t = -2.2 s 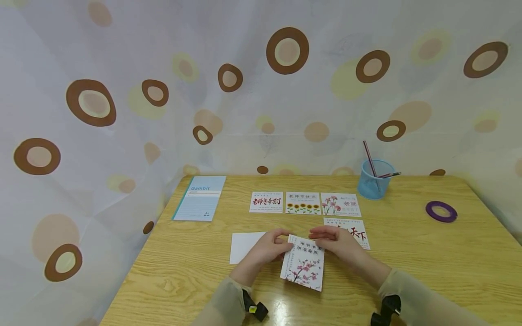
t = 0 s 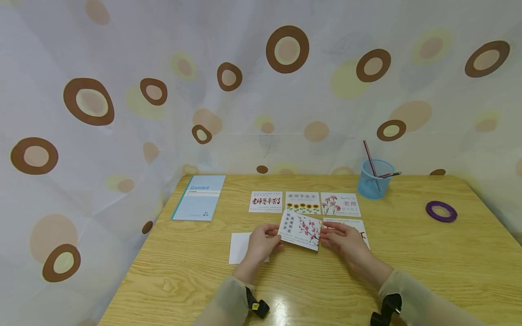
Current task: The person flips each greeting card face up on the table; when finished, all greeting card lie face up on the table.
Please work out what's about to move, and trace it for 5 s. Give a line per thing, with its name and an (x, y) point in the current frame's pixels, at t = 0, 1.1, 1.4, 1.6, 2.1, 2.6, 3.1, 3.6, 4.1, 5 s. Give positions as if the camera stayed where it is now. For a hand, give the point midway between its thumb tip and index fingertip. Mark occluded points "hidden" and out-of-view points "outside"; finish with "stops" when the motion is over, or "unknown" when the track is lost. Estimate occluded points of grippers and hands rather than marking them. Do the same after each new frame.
left hand: (287, 230) (287, 230) (286, 230) (286, 230) (287, 230) (281, 226) (260, 224) (243, 231) (236, 235) (237, 236)
right hand: (328, 225) (329, 222) (329, 223) (329, 222) (328, 222) (326, 219) (305, 218) (280, 230) (270, 241) (268, 242)

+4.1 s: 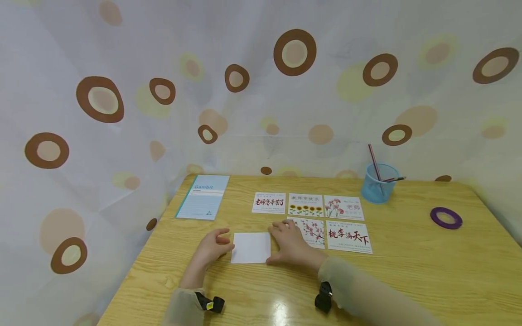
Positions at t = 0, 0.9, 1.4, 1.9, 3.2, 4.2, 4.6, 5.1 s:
red calligraphy greeting card: (251, 247) (250, 247) (249, 246) (247, 244) (250, 230) (253, 225) (252, 230) (248, 220)
left hand: (239, 234) (240, 235) (239, 234) (236, 232) (238, 228) (240, 228) (240, 226) (244, 224)
right hand: (273, 241) (271, 243) (269, 245) (268, 243) (273, 221) (277, 220) (277, 229) (273, 226)

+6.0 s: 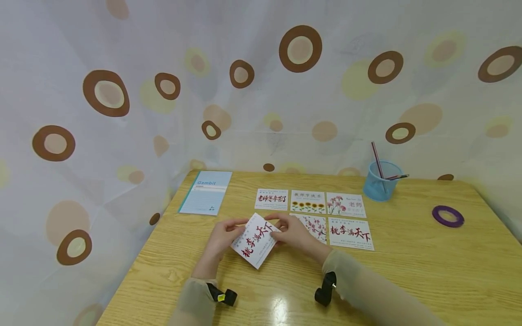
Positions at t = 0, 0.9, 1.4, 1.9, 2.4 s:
red calligraphy greeting card: (256, 241) (266, 222) (267, 222) (267, 222) hidden
left hand: (253, 222) (253, 219) (254, 214) (254, 211) unknown
right hand: (273, 223) (285, 212) (287, 217) (291, 219) unknown

